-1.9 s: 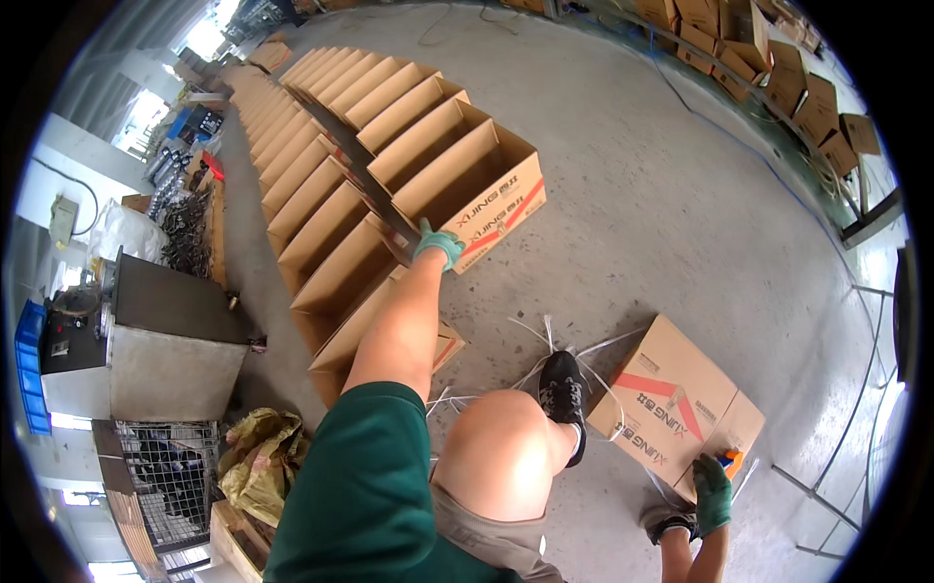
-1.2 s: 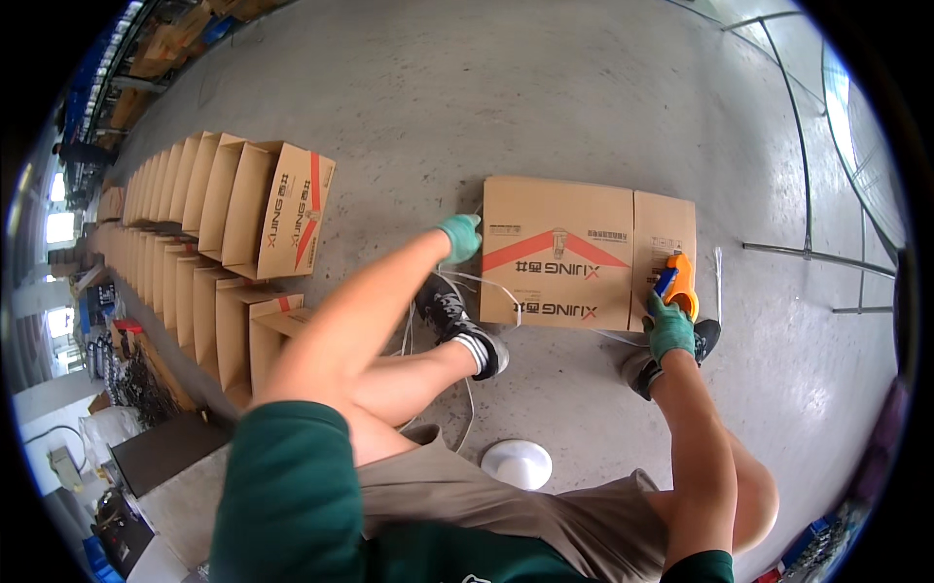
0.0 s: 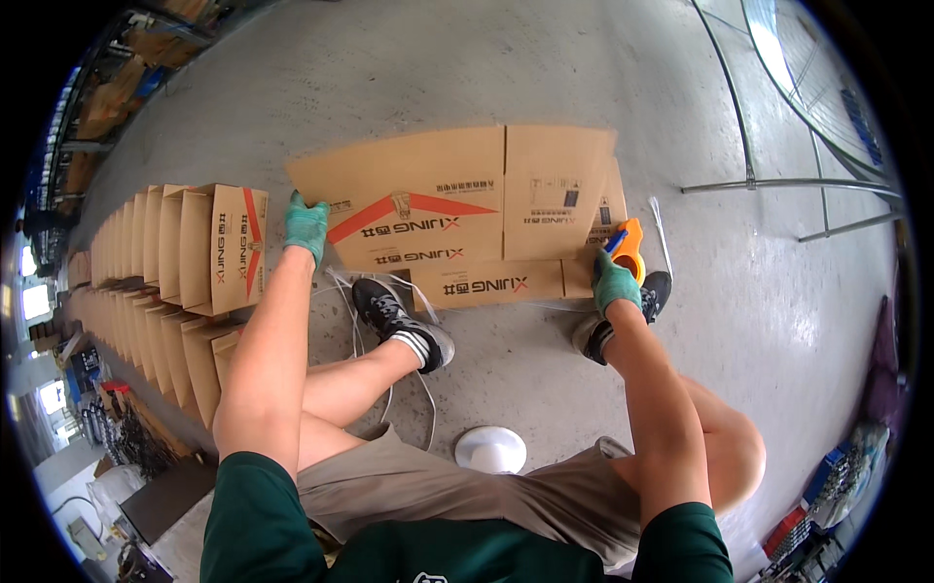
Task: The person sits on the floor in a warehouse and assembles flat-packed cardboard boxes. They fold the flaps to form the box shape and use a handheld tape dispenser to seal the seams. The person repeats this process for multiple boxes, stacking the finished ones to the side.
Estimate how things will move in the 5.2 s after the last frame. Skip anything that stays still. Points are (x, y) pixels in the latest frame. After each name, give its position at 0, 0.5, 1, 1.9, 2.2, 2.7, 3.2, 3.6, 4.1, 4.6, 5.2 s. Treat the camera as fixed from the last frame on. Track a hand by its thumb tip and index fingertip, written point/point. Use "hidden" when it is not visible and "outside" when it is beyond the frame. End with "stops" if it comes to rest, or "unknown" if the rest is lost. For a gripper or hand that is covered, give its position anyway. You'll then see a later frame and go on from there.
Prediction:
orange and blue tape dispenser: (626, 248) (627, 256) (627, 256) (627, 256) (627, 256) (627, 256) (627, 256) (627, 256) (625, 244) (552, 235) (556, 246)
brown XIJING cardboard box: (455, 198) (439, 235) (450, 258) (479, 254) (475, 260) (492, 240) (489, 239) (485, 247) (487, 250) (494, 244) (476, 248)
left hand: (325, 202)/(318, 182) (318, 191)/(292, 175) (318, 220)/(311, 224) (409, 269)/(381, 214) (420, 264)/(364, 203) (401, 233)/(393, 200) (404, 237)/(387, 219) (391, 236)/(378, 213) (383, 237)/(372, 213) (397, 231)/(384, 217) (455, 231)/(476, 247)
right hand: (600, 264)/(603, 254) (556, 242)/(542, 185) (567, 283)/(555, 274) (602, 217)/(607, 214) (560, 272)/(567, 239) (572, 240)/(597, 200) (571, 238)/(601, 208) (579, 240)/(593, 212) (596, 261)/(597, 246) (576, 218)/(572, 210) (572, 246)/(599, 244)

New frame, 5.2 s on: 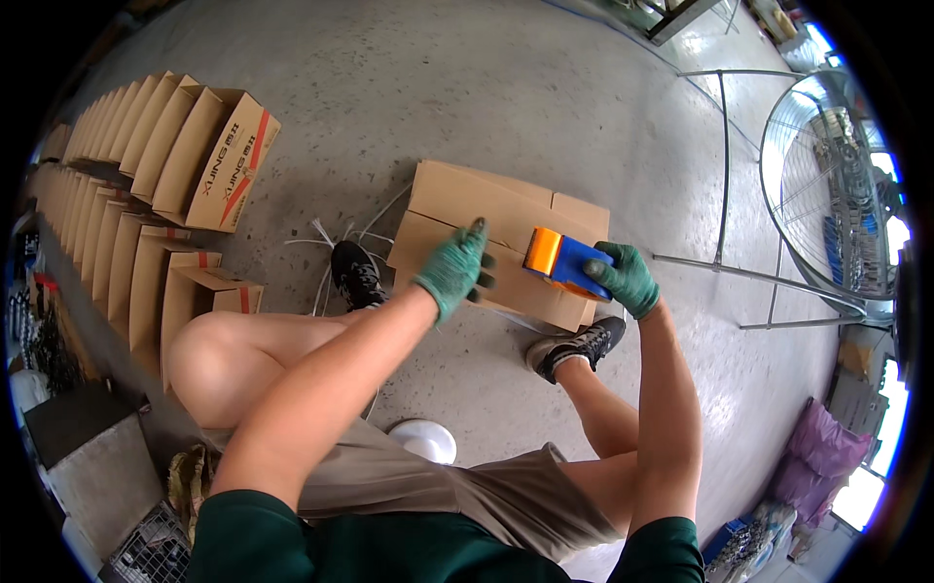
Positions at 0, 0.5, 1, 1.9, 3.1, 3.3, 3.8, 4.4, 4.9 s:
orange and blue tape dispenser: (568, 264) (562, 261) (545, 255) (644, 310) (584, 289) stops
brown XIJING cardboard box: (493, 245) (493, 245) (491, 240) (511, 251) (509, 244) (501, 247) (477, 191) (295, 196) (289, 187)
left hand: (484, 222)/(488, 244) (471, 213)/(464, 218) (397, 212)/(397, 211) (456, 268)/(477, 224) (458, 257)/(479, 225) (456, 244)/(474, 207) (332, 114)/(360, 139) (226, 272)/(223, 263) (264, 238)/(270, 197)
right hand: (582, 268)/(596, 275) (573, 279)/(584, 274) (556, 266)/(568, 261) (648, 326)/(659, 307) (523, 217)/(543, 192) (565, 236)/(586, 214) (604, 231)/(601, 194) (412, 234)/(395, 212) (587, 333)/(579, 310)

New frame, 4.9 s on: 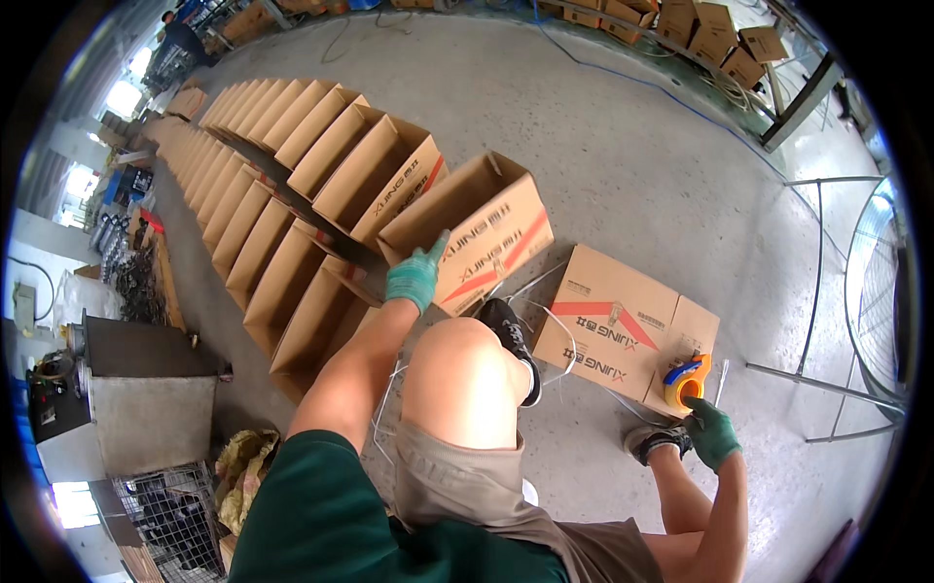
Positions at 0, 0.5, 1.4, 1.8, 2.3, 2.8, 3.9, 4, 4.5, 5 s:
orange and blue tape dispenser: (686, 380) (686, 380) (686, 380) (693, 376) (696, 385) (707, 384) (763, 425) stops
brown XIJING cardboard box: (467, 235) (429, 206) (397, 182) (402, 188) stops
brown XIJING cardboard box: (626, 328) (626, 328) (626, 328) (626, 328) (637, 336) (633, 291) (653, 322) (660, 328) (656, 330) (639, 331)
left hand: (434, 271)/(448, 238) (421, 245)/(418, 235) (388, 226)/(387, 203) (507, 240)/(518, 233) (562, 288)/(563, 277) (521, 231)/(520, 211) (562, 255)/(554, 248) (576, 285)/(574, 274) (596, 306)/(604, 257) (584, 279)/(582, 238)
right hand: (689, 422)/(687, 402) (667, 439)/(664, 421) (662, 433)/(659, 421) (666, 401)/(683, 375) (665, 399)/(667, 388) (685, 380)/(690, 379) (688, 371)/(691, 353) (682, 369)/(688, 350) (724, 349)/(726, 343) (679, 370)/(698, 345)

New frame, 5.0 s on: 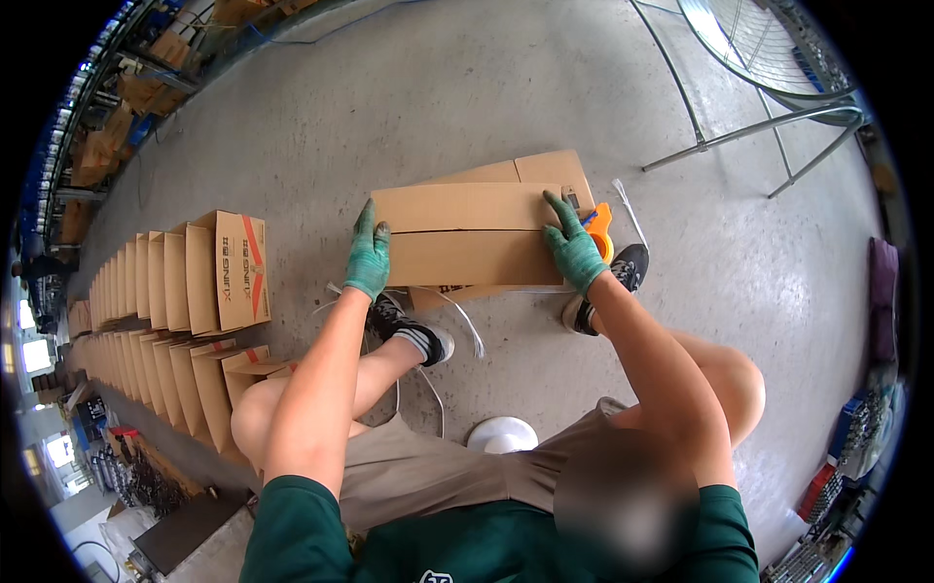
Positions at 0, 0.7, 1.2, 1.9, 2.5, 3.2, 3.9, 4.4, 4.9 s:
orange and blue tape dispenser: (598, 233) (583, 223) (572, 157) (472, 232) (466, 227) (472, 229) (632, 236) (585, 240) (570, 243)
left hand: (392, 229)/(366, 198) (385, 236)/(363, 211) (388, 232)/(368, 208) (415, 216)/(409, 216) (422, 220)/(424, 225) (379, 224)/(367, 216) (432, 270)/(433, 228) (426, 273)/(430, 236) (427, 271)/(429, 235)
right hand: (545, 234)/(547, 197) (568, 256)/(571, 239) (615, 159)/(604, 145) (534, 220)/(556, 225) (526, 234)/(547, 228) (516, 236)/(535, 227) (649, 251)/(662, 240) (580, 264)/(572, 246) (565, 202)/(571, 186)

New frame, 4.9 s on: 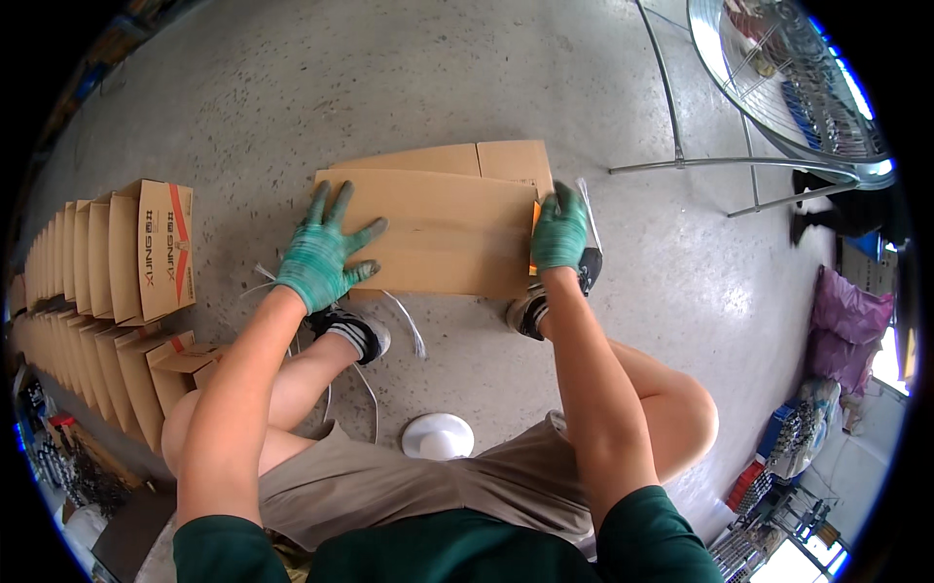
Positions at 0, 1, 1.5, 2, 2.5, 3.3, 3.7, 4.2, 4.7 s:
orange and blue tape dispenser: (537, 233) (537, 233) (537, 233) (537, 233) (534, 232) (568, 238) (582, 302) stops
brown XIJING cardboard box: (426, 233) (358, 179) (216, 233) (187, 243) stops
brown XIJING cardboard box: (460, 160) (460, 160) (460, 160) (460, 160) (460, 160) (412, 181) (397, 196) (404, 234) (421, 224)
left hand: (369, 263)/(376, 221) (188, 172)/(240, 181) (169, 316)/(168, 318) (185, 302)/(157, 284) (314, 238)/(313, 221) (284, 198)/(279, 181) (272, 220)/(259, 204) (271, 195)/(254, 205) (307, 227)/(300, 219)
right hand: (534, 201)/(542, 183) (512, 182)/(507, 133) (428, 227)/(406, 183) (495, 258)/(489, 238) (519, 265)/(514, 242) (533, 250)/(537, 239) (520, 184)/(519, 133) (524, 245)/(509, 223) (495, 245)/(484, 212)

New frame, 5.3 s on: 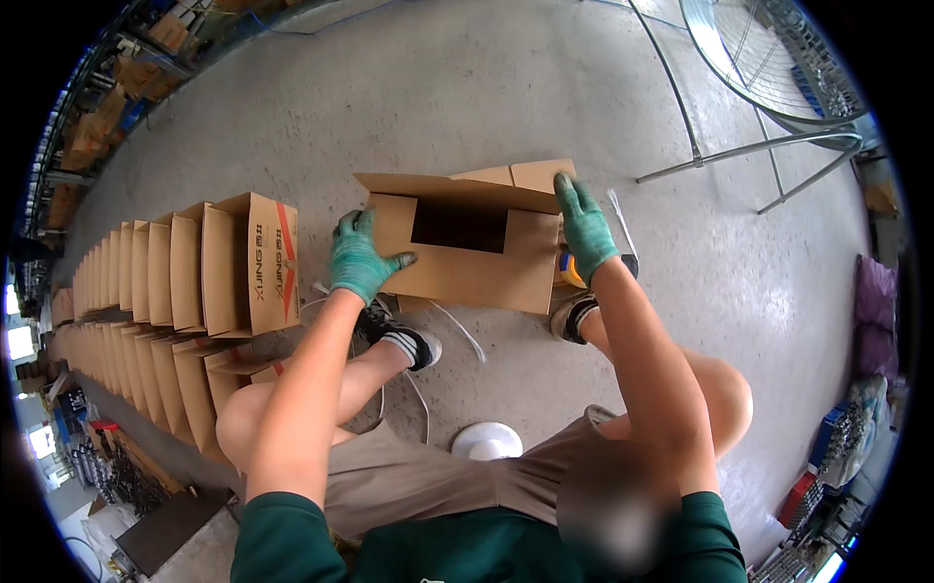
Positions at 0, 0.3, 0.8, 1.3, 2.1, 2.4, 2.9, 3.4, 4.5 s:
orange and blue tape dispenser: (569, 268) (569, 268) (569, 268) (569, 268) (536, 188) (454, 238) (456, 245) (451, 238) (598, 237)
left hand: (403, 257)/(370, 207) (404, 246)/(360, 199) (373, 236)/(364, 211) (374, 232)/(373, 206) (376, 233)/(373, 209) (381, 232)/(378, 207) (451, 233)/(477, 251) (340, 233)/(351, 237) (424, 272)/(420, 220)
right hand: (550, 192)/(552, 193) (536, 251)/(541, 217) (533, 236)/(540, 200) (573, 220)/(574, 208) (605, 178)/(591, 164) (516, 224)/(519, 215) (532, 226)/(557, 233) (520, 245)/(535, 235) (636, 251)/(649, 242)

